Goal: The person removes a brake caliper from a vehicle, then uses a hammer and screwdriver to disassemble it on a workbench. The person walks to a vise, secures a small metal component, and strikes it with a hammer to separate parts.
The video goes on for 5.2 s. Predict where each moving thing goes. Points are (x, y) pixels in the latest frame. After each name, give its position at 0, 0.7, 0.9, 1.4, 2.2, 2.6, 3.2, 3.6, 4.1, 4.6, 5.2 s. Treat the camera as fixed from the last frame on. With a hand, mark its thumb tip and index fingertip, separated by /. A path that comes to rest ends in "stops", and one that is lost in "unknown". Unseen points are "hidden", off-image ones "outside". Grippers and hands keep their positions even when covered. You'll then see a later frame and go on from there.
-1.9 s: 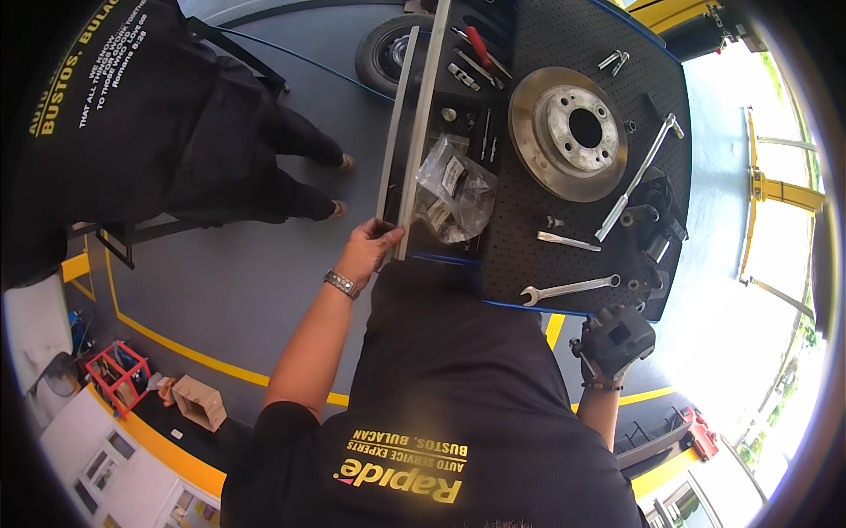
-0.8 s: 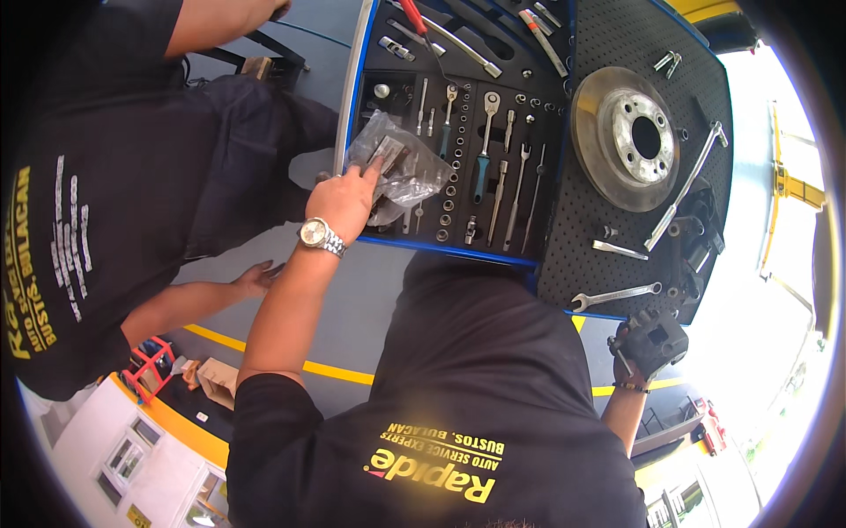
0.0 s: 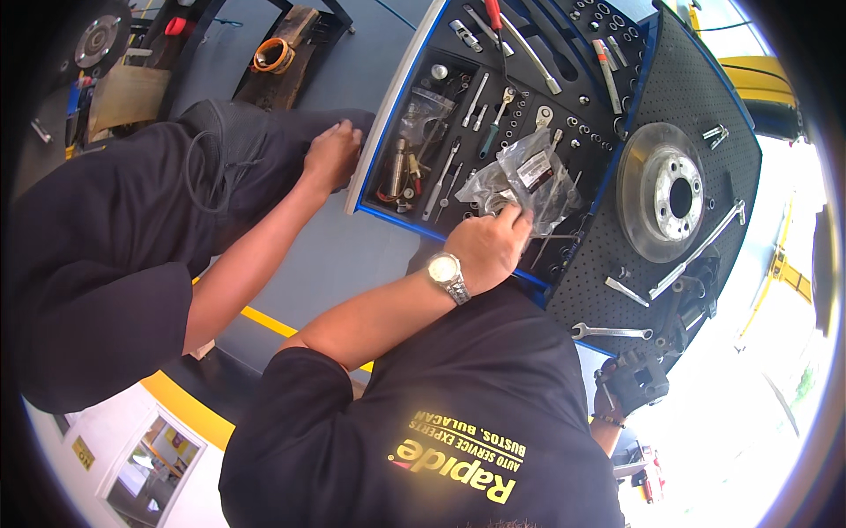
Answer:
dark brake caliper: (636, 379) (637, 380) (635, 379) (627, 380) (621, 373) (617, 364) (618, 316) (585, 362) (570, 408) (434, 476) (381, 403)
bent wire hook: hidden hidden hidden hidden hidden (436, 214) (566, 309) (543, 424) (519, 503) outside (328, 499)
clear plastic parts bags: (526, 180) (507, 186) (507, 186) (507, 186) (507, 186) hidden hidden hidden hidden hidden hidden
left hand: (521, 234)/(527, 213) (439, 137)/(428, 143) (431, 160)/(424, 156) (370, 192)/(370, 181) (372, 192)/(373, 188) (425, 234)/(431, 222) (560, 381)/(574, 291) (568, 462)/(542, 350) (567, 469)/(566, 450) (479, 506)/(392, 512) (338, 506)/(334, 493)
right hand: (645, 362)/(646, 351) (647, 360)/(644, 350) (641, 354)/(651, 352) (646, 371)/(637, 351) (640, 365)/(629, 347) (637, 358)/(630, 340) (669, 298)/(640, 269) (660, 323)/(619, 292) (650, 356)/(601, 323) (492, 452)/(425, 419) (379, 398)/(360, 401)

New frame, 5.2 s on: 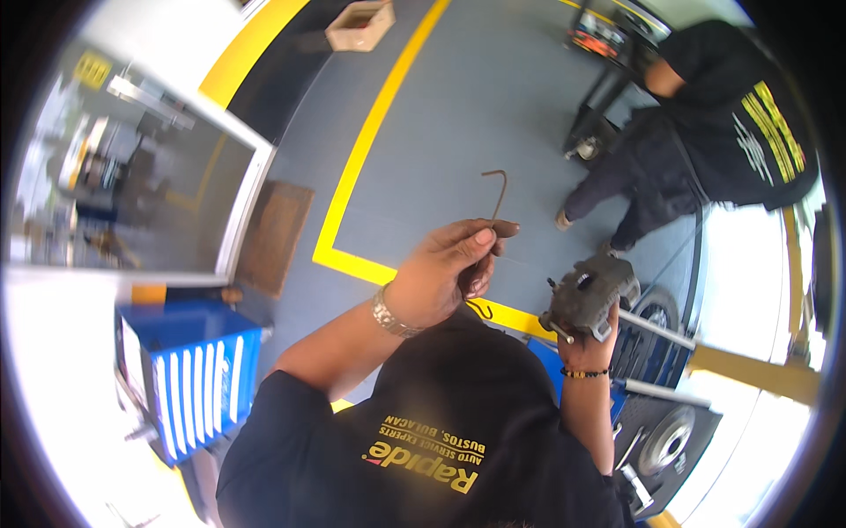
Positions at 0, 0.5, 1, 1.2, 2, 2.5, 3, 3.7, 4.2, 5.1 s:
dark brake caliper: (592, 296) (571, 333) (492, 348) (458, 352) (475, 242) (478, 76) (498, 7) outside outside outside
bent wire hook: (494, 218) (320, 346) (304, 410) (259, 377) (290, 221) (329, 74) outside outside outside hidden
left hand: (490, 237)/(515, 235) (327, 349)/(329, 344) (306, 411)/(309, 406) (268, 379)/(266, 375) (290, 221)/(298, 220) (309, 159)/(306, 167) outside outside outside outside
right hand: (616, 298)/(594, 275) (588, 329)/(563, 314) (502, 332)/(481, 328) (478, 341)/(461, 326) (498, 244)/(486, 224) (497, 74)/(483, 63) (514, 8)/(507, 1) outside outside outside

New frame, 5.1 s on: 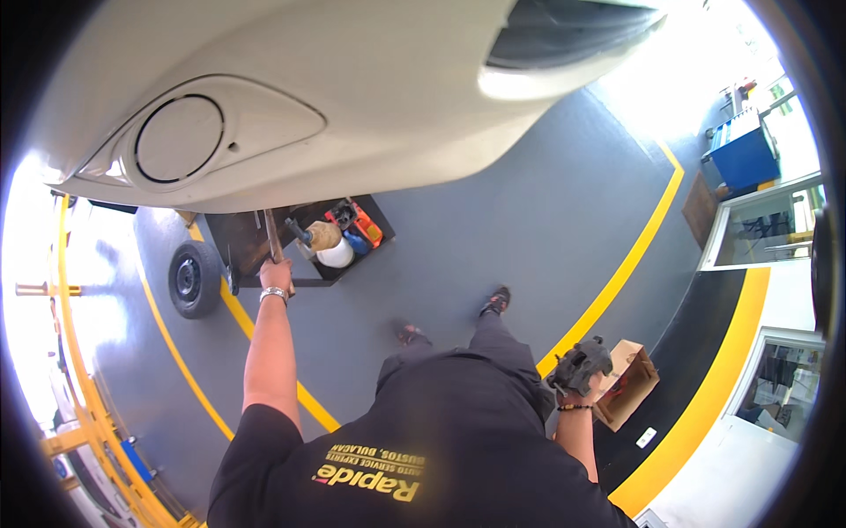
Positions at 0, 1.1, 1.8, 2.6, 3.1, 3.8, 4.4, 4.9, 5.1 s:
dark brake caliper: (580, 366) (700, 277) (720, 159) (683, 74) (674, 51) (675, 46) (671, 39) (668, 45) (675, 55)
wooden-handled hammer: (272, 238) (518, 219) (571, 55) (591, 69) (600, 58) (577, 53) (620, 30) stops
left hand: (288, 262)/(279, 264) (503, 252)/(488, 242) (564, 72)/(555, 62) (590, 75)/(581, 71) (616, 73)/(607, 66) (592, 58)/(587, 69) (641, 33)/(634, 30) (655, 47)/(649, 44) (652, 45)/(646, 43)
right hand: (598, 351)/(586, 347) (709, 270)/(699, 265) (716, 151)/(712, 153) (680, 67)/(676, 67) (666, 47)/(666, 49) (669, 42)/(668, 44) (660, 30)/(655, 30) (663, 41)/(653, 39) (667, 49)/(657, 49)

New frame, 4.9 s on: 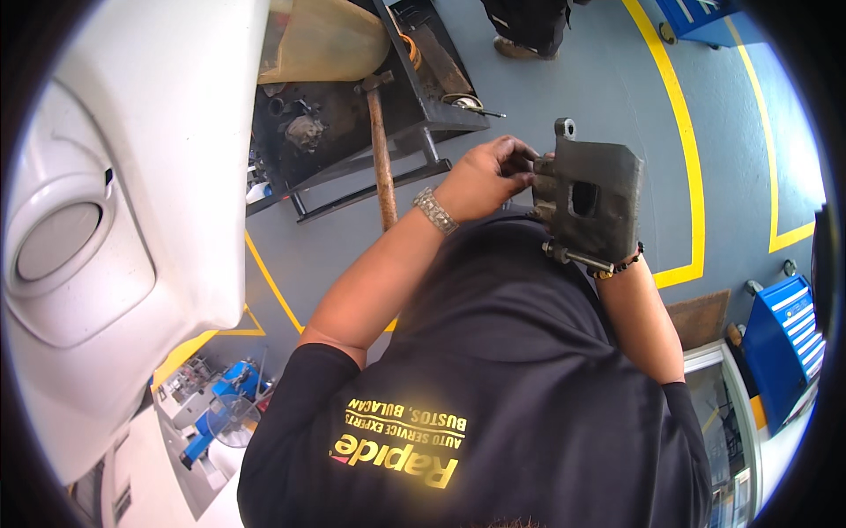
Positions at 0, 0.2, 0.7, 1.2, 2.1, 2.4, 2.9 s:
dark brake caliper: (588, 201) (589, 233) (608, 318) (624, 316) (616, 325) (617, 314) (610, 317)
grimy grey brake caliper: (304, 132) (304, 132) (304, 132) (304, 132) (304, 132) (304, 129) (325, 151)
bent wire hook: (529, 169) (520, 193) (557, 255) (574, 247) (577, 254) (580, 252) (585, 264)
shiny caliper piston: (276, 107) (276, 107) (272, 104) (283, 111) (294, 113) (302, 110) (324, 126)
left hand: (533, 184)/(533, 163) (501, 185)/(503, 166) (285, 100)/(266, 101) (277, 113)/(265, 114) (297, 112)/(287, 120) (325, 136)/(293, 119) (337, 168)/(319, 134)
right hand: (556, 190)/(549, 159) (558, 213)/(554, 182) (631, 277)/(591, 253) (650, 274)/(608, 250) (638, 285)/(606, 262) (639, 281)/(610, 260) (638, 287)/(613, 275)

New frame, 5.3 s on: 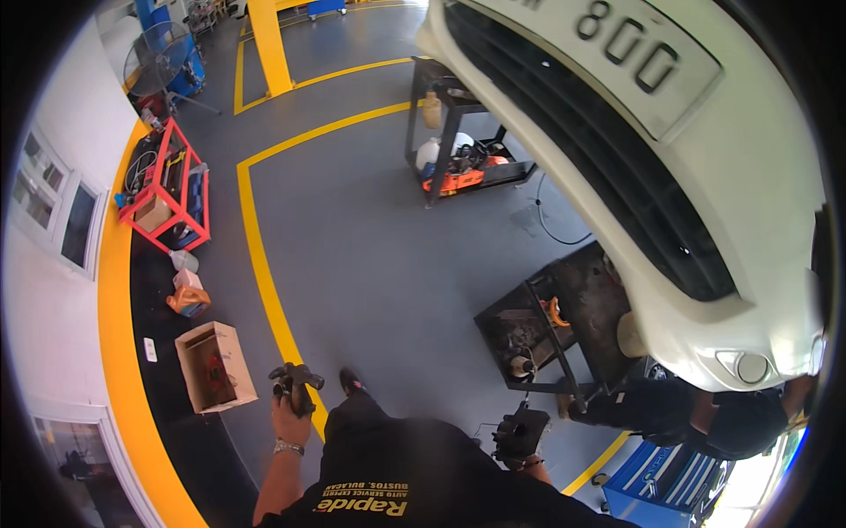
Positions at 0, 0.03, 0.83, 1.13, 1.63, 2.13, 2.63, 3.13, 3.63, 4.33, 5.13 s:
dark brake caliper: (521, 433) (512, 424) (396, 128) (411, 77) (459, 89) stops
grimy grey brake caliper: (292, 388) (283, 387) (203, 238) (209, 199) (282, 80) (381, 42) (435, 45) (441, 70) (444, 67) (437, 65) (438, 58)
wooden-handled hammer: (299, 396) (289, 395) (207, 273) (211, 213) (279, 85) (378, 48) (422, 51) (426, 75) stops
bent wire hook: (486, 426) (478, 418) (388, 148) hidden hidden hidden hidden (413, 80) (418, 84) (431, 80) (420, 66)
shiny caliper piston: hidden hidden hidden hidden hidden hidden (437, 50) (445, 80) (444, 81) (443, 82) (445, 75)
left hand: (317, 408)/(300, 393) (303, 406)/(285, 393) (219, 240)/(205, 242) (222, 202)/(209, 203) (282, 87)/(282, 80) (372, 46)/(377, 42) (418, 46)/(426, 47) (430, 77)/(436, 80) (440, 75)/(442, 81) (447, 80)/(451, 85) (438, 72)/(451, 76)
right hand: (523, 418)/(510, 423) (515, 405)/(501, 412) (417, 130)/(403, 132) (432, 85)/(428, 86) (477, 92)/(488, 104) (476, 103)/(486, 117) (470, 94)/(479, 102) (432, 80)/(429, 86) (430, 81)/(433, 89) (444, 80)/(451, 81) (432, 63)/(430, 72)

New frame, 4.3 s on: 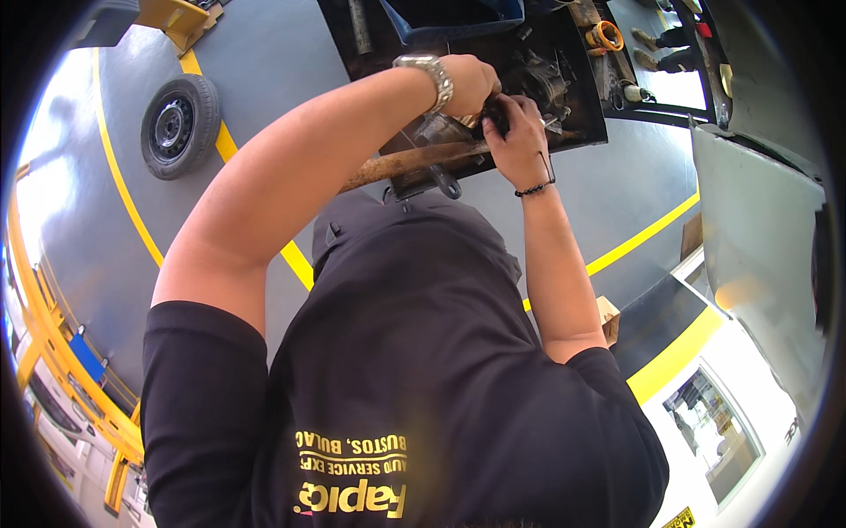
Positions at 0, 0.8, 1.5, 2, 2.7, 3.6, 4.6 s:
wooden-handled hammer: (416, 158) (426, 169) (567, 189) (576, 231) (575, 239) (566, 262) (578, 172)
bent wire hook: (543, 165) (522, 196) hidden hidden hidden hidden (610, 218)
shiny caliper piston: (473, 116) (453, 106) (456, 105) (428, 102) (472, 104) (504, 65) hidden
left hand: (470, 103)/(479, 96) (440, 125)/(436, 87) (460, 119)/(443, 103) (433, 121)/(415, 107) (470, 122)/(455, 103) (520, 97)/(515, 86) (424, 82)/(425, 55)
right hand: (491, 118)/(495, 100) (448, 147)/(443, 146) (577, 164)/(564, 162) (597, 238)/(586, 207) (574, 259)/(580, 225) (551, 285)/(578, 242) (571, 177)/(595, 154)

